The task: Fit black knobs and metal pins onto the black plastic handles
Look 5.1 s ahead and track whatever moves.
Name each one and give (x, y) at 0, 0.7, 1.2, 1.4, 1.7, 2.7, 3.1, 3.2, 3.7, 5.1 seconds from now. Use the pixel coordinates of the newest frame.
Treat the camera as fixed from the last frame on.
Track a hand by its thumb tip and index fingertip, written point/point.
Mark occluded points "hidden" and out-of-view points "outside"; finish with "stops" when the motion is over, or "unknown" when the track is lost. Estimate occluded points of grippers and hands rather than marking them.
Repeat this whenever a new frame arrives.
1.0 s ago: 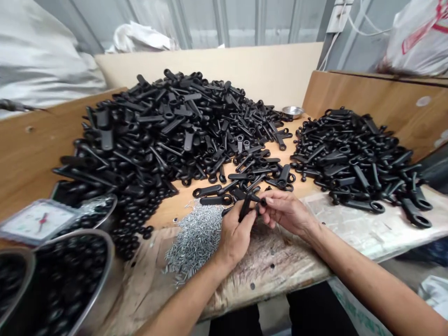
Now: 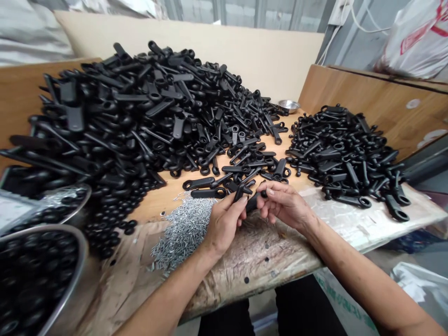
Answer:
black plastic handle: (242, 194) (244, 200) (245, 198) (248, 200) (251, 199) (262, 226) (374, 192) (401, 194) (392, 197) hidden
round black knob: (263, 193) (257, 197) (257, 197) (257, 200) (261, 198) hidden hidden hidden hidden hidden
left hand: (245, 200)/(247, 211) (246, 204)/(250, 195) (244, 204)/(247, 192) (243, 206)/(244, 191) (247, 207)/(244, 192) (269, 228)/(272, 216) unknown
right hand: (268, 192)/(260, 190) (261, 195)/(257, 195) (262, 193)/(260, 198) (261, 195)/(260, 201) (263, 194)/(263, 201) (268, 264)/(262, 239) (371, 213)/(368, 200) (393, 208)/(395, 198) (389, 208)/(394, 208) (399, 172)/(398, 177)

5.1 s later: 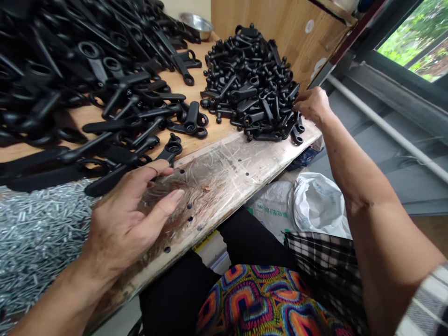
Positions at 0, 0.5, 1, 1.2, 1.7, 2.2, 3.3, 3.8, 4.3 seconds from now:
left hand: (179, 193)/(171, 169) (177, 191)/(169, 168) (177, 193)/(170, 169) (177, 192)/(169, 168) (176, 192)/(169, 169) (176, 189)/(169, 168) (173, 189)/(167, 169) (172, 189)/(167, 169) (170, 193)/(173, 178)
right hand: (298, 103)/(298, 109) (296, 131)/(286, 130) unknown

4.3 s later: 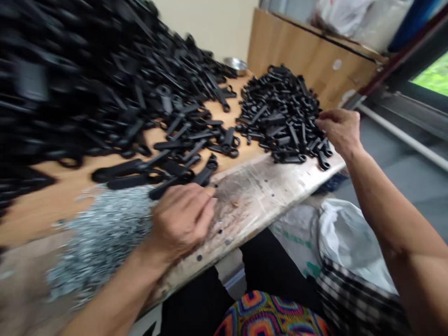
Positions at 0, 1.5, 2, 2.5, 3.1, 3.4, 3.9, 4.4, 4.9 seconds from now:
black plastic handle: hidden (166, 178) hidden hidden (150, 173) (170, 186) (153, 176) (122, 177) outside
round black knob: hidden hidden hidden hidden hidden (193, 169) (193, 161) (187, 189) (186, 182)
left hand: (199, 203)/(205, 190) (187, 200)/(184, 203) unknown
right hand: (317, 117)/(317, 112) (107, 140)/(85, 128) outside outside (197, 182)/(191, 184) (195, 175)/(191, 172) (194, 169)/(190, 160) (187, 199)/(183, 190) (188, 188)/(185, 178)

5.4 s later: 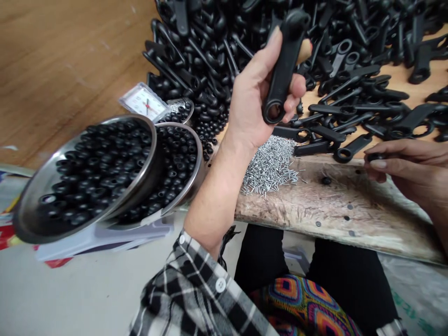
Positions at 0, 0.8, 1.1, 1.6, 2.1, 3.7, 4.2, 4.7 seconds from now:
black plastic handle: (283, 67) (343, 132) (366, 121) (366, 120) (373, 122) outside outside outside
round black knob: (374, 158) (385, 122) (392, 124) (386, 126) (382, 132) hidden hidden hidden
left hand: (277, 31)/(323, 53) (362, 117)/(359, 125) (372, 118)/(368, 115) (368, 130)/(364, 108) (361, 140)/(361, 114) unknown
right hand: (372, 161)/(371, 153) (394, 127)/(379, 119) (408, 127)/(383, 125) (402, 123)/(383, 125) (394, 126)/(373, 134) outside outside outside

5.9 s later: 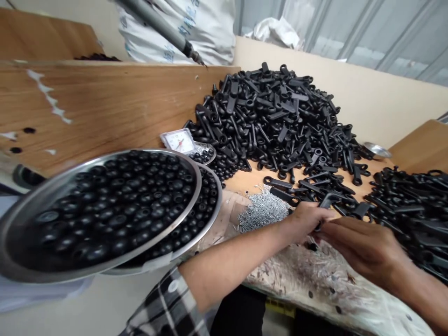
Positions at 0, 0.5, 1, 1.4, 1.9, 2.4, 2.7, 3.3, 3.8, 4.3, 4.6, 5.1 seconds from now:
black plastic handle: (324, 205) (325, 207) (327, 209) (328, 210) (324, 205) (329, 212) (330, 212) (329, 216) (329, 217) (339, 230) (367, 280) outside
round black knob: hidden hidden hidden (366, 214) (343, 215) (343, 217) (345, 215) (342, 217) (341, 219) hidden hidden hidden
right hand: (332, 233)/(323, 237) (232, 180)/(229, 178) (272, 179)/(269, 173) (367, 221)/(360, 210) (349, 216)/(337, 212) (343, 224)/(340, 215) (348, 221)/(340, 215) (349, 220)/(341, 216) (348, 220)/(341, 221) (360, 223)/(340, 224) (404, 309)/(377, 280) outside

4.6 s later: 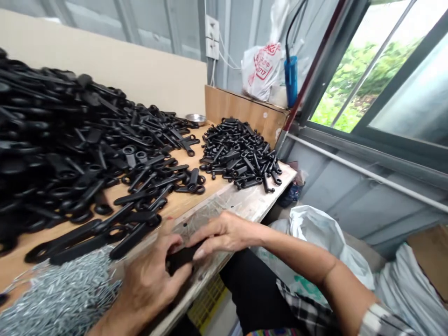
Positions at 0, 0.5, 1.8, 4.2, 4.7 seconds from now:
black plastic handle: (183, 257) (278, 177) hidden hidden hidden
left hand: (185, 255)/(173, 222) (182, 246)/(177, 224) (157, 250)/(166, 232) unknown
right hand: (197, 258)/(184, 251) (283, 180)/(282, 178) (187, 194)/(190, 187) (97, 222)/(101, 219) unknown

